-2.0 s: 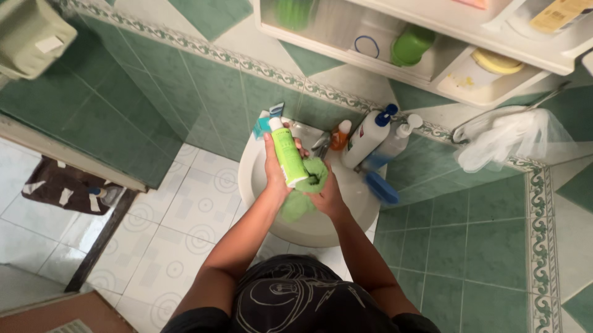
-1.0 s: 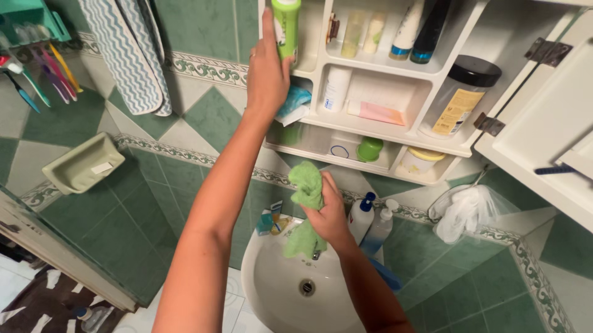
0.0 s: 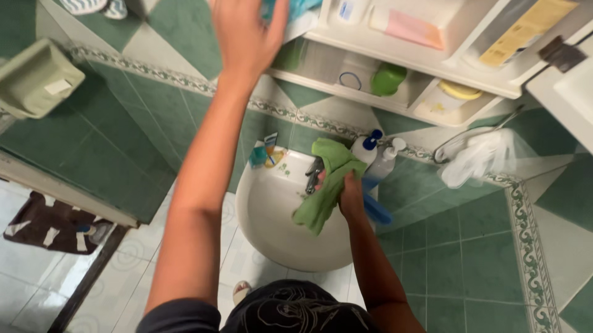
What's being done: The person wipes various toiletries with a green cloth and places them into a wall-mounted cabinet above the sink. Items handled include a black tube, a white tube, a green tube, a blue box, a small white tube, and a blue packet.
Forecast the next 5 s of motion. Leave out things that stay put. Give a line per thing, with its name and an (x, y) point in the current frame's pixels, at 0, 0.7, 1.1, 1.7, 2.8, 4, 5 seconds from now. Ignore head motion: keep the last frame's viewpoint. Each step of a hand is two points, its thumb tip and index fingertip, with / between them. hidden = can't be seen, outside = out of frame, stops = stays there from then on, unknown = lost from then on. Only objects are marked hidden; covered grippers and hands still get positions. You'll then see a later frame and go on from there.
green cloth: (328, 181) (317, 214) (318, 211) (266, 207) (299, 221) (303, 141) (313, 100)
teal box: (258, 155) (255, 158) (256, 167) (272, 195) (304, 203) (344, 49) outside
right hand: (350, 168)/(331, 164) (340, 208)/(330, 203) (331, 209)/(325, 203) (298, 195)/(287, 188) (315, 201)/(311, 198) outside outside

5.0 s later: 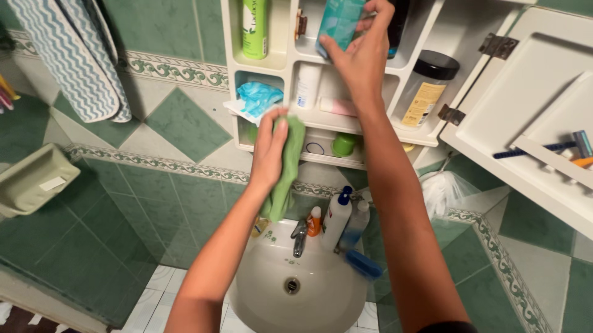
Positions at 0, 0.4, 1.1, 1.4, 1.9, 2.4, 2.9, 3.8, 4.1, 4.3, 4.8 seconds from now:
green cloth: (286, 168) (260, 219) (280, 193) (305, 144) (309, 144) (304, 163) (234, 282) (213, 314) stops
teal box: (340, 22) (321, 27) (328, 28) (332, 18) (338, 25) (341, 55) hidden hidden hidden hidden hidden
left hand: (281, 124)/(284, 111) (253, 173)/(263, 165) (319, 114)/(304, 111) (334, 59)/(328, 17) (339, 56)/(328, 3) (340, 82)/(335, 58) (244, 232)/(244, 233) (218, 278)/(219, 280) stops
right hand: (321, 40)/(365, 7) (317, 40)/(336, 27) (385, 31)/(393, 26) (371, 42)/(379, 17) (355, 44)/(370, 10) (355, 59)/(370, 57) (284, 230)/(282, 231) (274, 231)/(265, 224) (278, 229)/(273, 228) (277, 233)/(270, 230) (262, 245)/(265, 222)

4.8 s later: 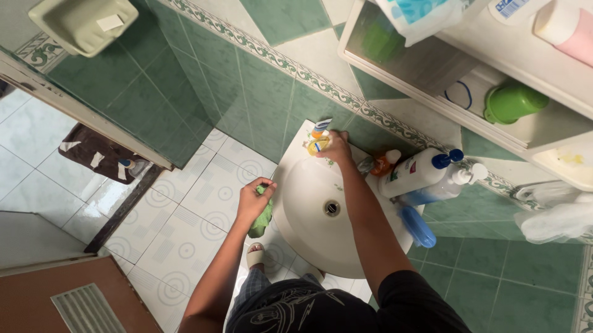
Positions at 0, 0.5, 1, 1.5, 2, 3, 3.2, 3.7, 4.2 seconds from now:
green cloth: (261, 215) (263, 204) (256, 201) (220, 215) (233, 256) (158, 276) (186, 260) (269, 247) (353, 252)
small yellow bottle with blue label: (319, 146) (312, 149) (305, 148) (269, 190) (193, 280) (128, 271) (156, 253) (264, 246) (405, 218)
left hand: (274, 186)/(272, 186) (257, 193)/(260, 180) (254, 187)/(247, 187) (262, 219)/(253, 188) (228, 220)/(228, 204) (179, 262)/(183, 233) (203, 242)/(199, 223) (274, 250)/(286, 214) (377, 205)/(378, 202)
right hand: (319, 155)/(330, 131) (324, 150)/(323, 138) (319, 151)/(321, 148) (261, 207)/(256, 196) (238, 244)/(231, 239) (195, 229)/(187, 221) (212, 225)/(208, 217) (314, 227)/(316, 218) (382, 219)/(413, 191)

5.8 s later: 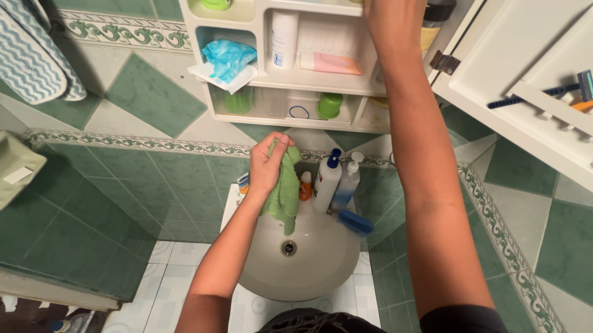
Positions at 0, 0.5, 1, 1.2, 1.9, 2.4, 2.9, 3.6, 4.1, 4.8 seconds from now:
green cloth: (284, 188) (222, 230) (205, 254) (208, 229) (230, 138) (226, 137) (224, 149) (212, 198) (195, 220) (234, 195)
blue and white packet: (226, 63) (226, 63) (226, 63) (226, 63) (218, 55) (212, 56) (215, 85) (200, 143) (183, 155) (230, 131)
left hand: (285, 137)/(290, 144) (201, 195)/(209, 198) (178, 217)/(191, 227) (187, 189)/(200, 203) (212, 73)/(200, 58) (204, 74)/(197, 66) (204, 92)/(196, 82) (203, 164)/(183, 155) (194, 182)/(174, 178) (229, 152)/(219, 150)

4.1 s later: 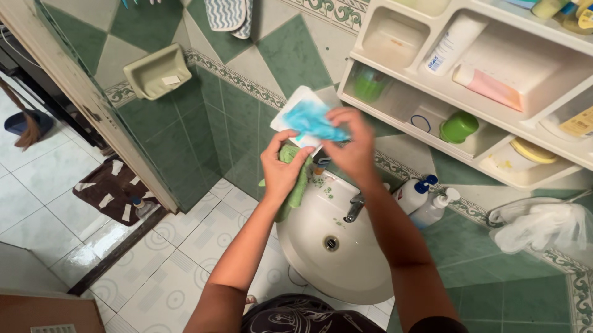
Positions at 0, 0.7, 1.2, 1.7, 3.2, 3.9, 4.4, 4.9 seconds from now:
green cloth: (293, 180) (338, 176) (420, 171) (387, 157) (360, 230) (326, 250) (374, 251) (351, 226)
blue, white and orange tube: (332, 163) (332, 163) (332, 163) (332, 163) (332, 163) (332, 163) (321, 165) (315, 186)
blue and white packet: (310, 120) (362, 118) outside outside hidden hidden hidden hidden
left hand: (309, 148)/(295, 136) (355, 136)/(346, 131) (466, 123)/(455, 102) (420, 109)/(408, 100) (355, 210)/(354, 199) (342, 227)/(345, 225) (320, 172)/(312, 157) (311, 187)/(312, 187)
right hand: (323, 135)/(335, 124) (366, 143)/(375, 127) outside outside (367, 226)/(366, 220) (337, 263)/(337, 261) (384, 266)/(379, 262) (349, 234)/(352, 228)

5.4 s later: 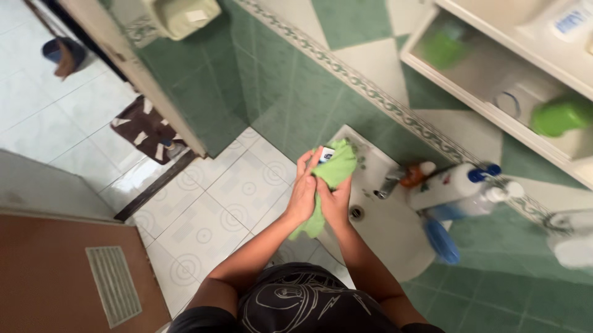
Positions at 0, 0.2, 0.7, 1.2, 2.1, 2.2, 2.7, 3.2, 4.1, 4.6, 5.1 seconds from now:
green cloth: (330, 178) (305, 180) (301, 193) (326, 238) (271, 215) (271, 216) (258, 215) (256, 212) (259, 220) (272, 233) (259, 220)
blue, white and orange tube: (325, 156) (293, 165) (282, 207) (310, 265) (257, 202) (253, 202) (247, 185) (240, 174) (245, 173) (254, 193) (241, 187)
left hand: (312, 176)/(319, 150) (286, 178)/(289, 151) (287, 213)/(276, 182) (312, 274)/(303, 239) (259, 208)/(266, 194) (256, 210)/(261, 191) (243, 189)/(259, 175) (240, 172)/(255, 191) (249, 176)/(262, 187) (264, 204)/(271, 173) (245, 176)/(249, 172)
right hand: (322, 178)/(336, 158) (298, 174)/(309, 156) (305, 183)/(300, 175) (336, 221)/(325, 214) (270, 222)/(270, 202) (272, 206)/(271, 192) (267, 212)/(273, 194) (260, 209)/(271, 188) (266, 197)/(274, 181) (289, 183)/(276, 179) (281, 189)/(272, 183)

